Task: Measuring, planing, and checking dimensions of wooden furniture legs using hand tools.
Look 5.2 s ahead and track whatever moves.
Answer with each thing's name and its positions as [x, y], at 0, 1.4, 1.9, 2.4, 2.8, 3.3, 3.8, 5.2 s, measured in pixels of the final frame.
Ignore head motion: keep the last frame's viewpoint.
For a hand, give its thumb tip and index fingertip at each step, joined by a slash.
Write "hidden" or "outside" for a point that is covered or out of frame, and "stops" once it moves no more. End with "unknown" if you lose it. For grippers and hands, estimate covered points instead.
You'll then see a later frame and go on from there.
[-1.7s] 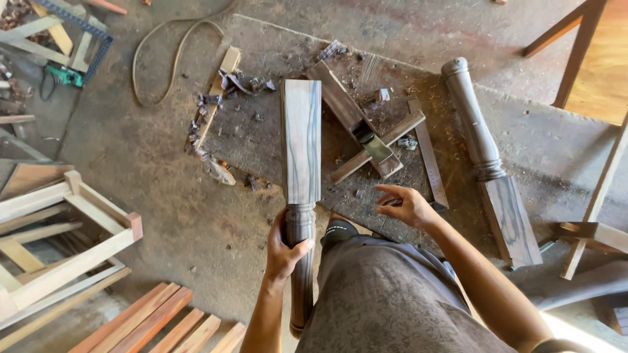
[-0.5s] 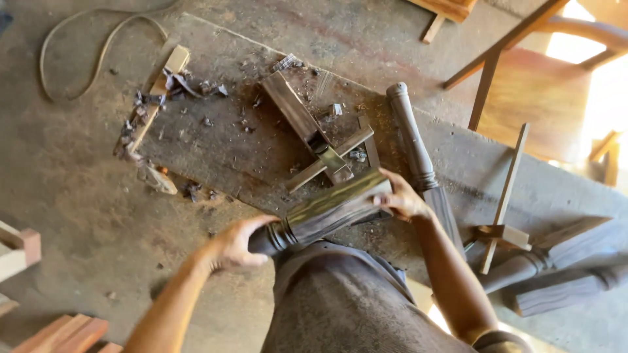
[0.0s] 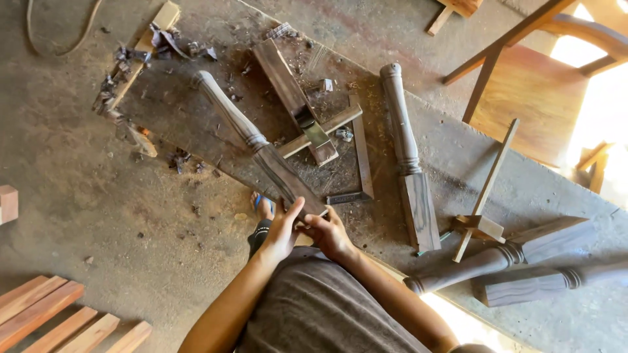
turned dark wooden leg: [261, 149] [147, 197] [143, 187] [140, 187] [140, 186] [134, 178] [142, 176] [131, 183]
metal try square with dark handle: [361, 159] [196, 133] [197, 126] [186, 128] [164, 144] [117, 176] [113, 181] [177, 122]
left hand: [294, 202]/[292, 201] [136, 277]/[159, 208] [131, 256]/[161, 193] [131, 252]/[162, 192] [133, 248]/[163, 195] [138, 239]/[160, 205] [148, 236]/[167, 208] [131, 233]/[156, 193]
right hand: [311, 217]/[312, 205] [257, 170]/[262, 162] [261, 161]/[263, 154] [251, 164]/[254, 158] [237, 187]/[238, 178] [198, 224]/[200, 212] [193, 230]/[197, 218] [240, 197]/[244, 190]

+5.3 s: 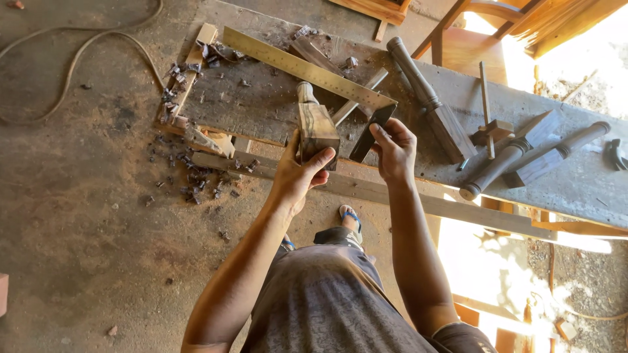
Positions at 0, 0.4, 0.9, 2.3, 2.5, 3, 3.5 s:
turned dark wooden leg: [314, 116] [315, 117] [320, 119] [260, 143] [268, 135] [252, 137] [266, 108]
metal try square with dark handle: [320, 76] [322, 80] [304, 94] [406, 134] [401, 129] [386, 125] [386, 125]
left hand: [330, 151]/[317, 130] [330, 151]/[320, 134] [333, 150]/[322, 134] [194, 201]/[208, 196] [207, 195]/[221, 188] [209, 196]/[183, 194] [179, 122]/[186, 123]
right hand: [374, 127]/[376, 121] [376, 131]/[377, 124] [363, 138]/[363, 132] [418, 165]/[416, 168] [417, 162]/[419, 172] [372, 146]/[375, 146] [370, 164]/[372, 163]

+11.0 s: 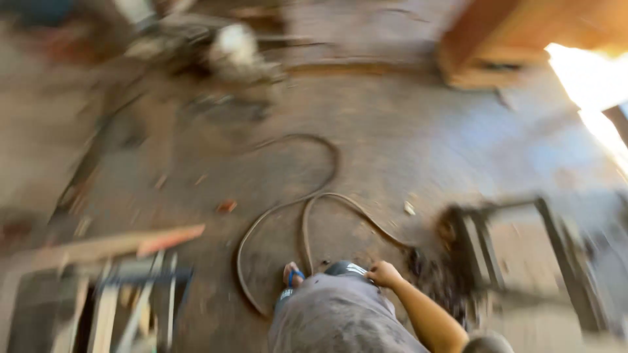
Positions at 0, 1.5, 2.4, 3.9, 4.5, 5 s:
left hand: outside [183, 217]/[139, 212] [279, 278]/[255, 261] outside outside outside
right hand: [365, 275]/[371, 274] [322, 142]/[326, 139] [261, 244]/[262, 241] unknown

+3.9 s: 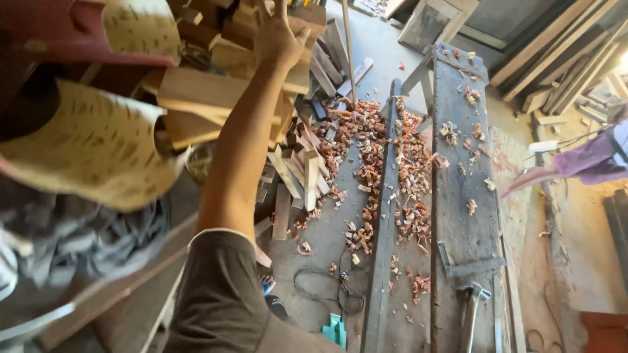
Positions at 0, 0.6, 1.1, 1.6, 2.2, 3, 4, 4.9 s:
tape measure with yellow blade: hidden [329, 28] [304, 210] outside outside outside outside outside
left hand: [310, 29]/outside [331, 42]/[328, 21] [342, 100]/[336, 100] outside outside outside outside outside

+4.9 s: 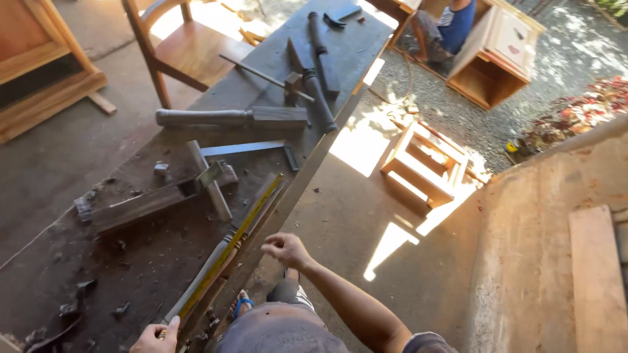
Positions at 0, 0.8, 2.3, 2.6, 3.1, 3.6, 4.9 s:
tape measure with yellow blade: [163, 332] [158, 326] outside outside outside outside outside
left hand: [174, 319]/[162, 333] [171, 313]/[160, 326] outside outside outside outside outside
right hand: [262, 249]/[265, 242] [272, 227]/[269, 191] [284, 224]/[273, 190] stops

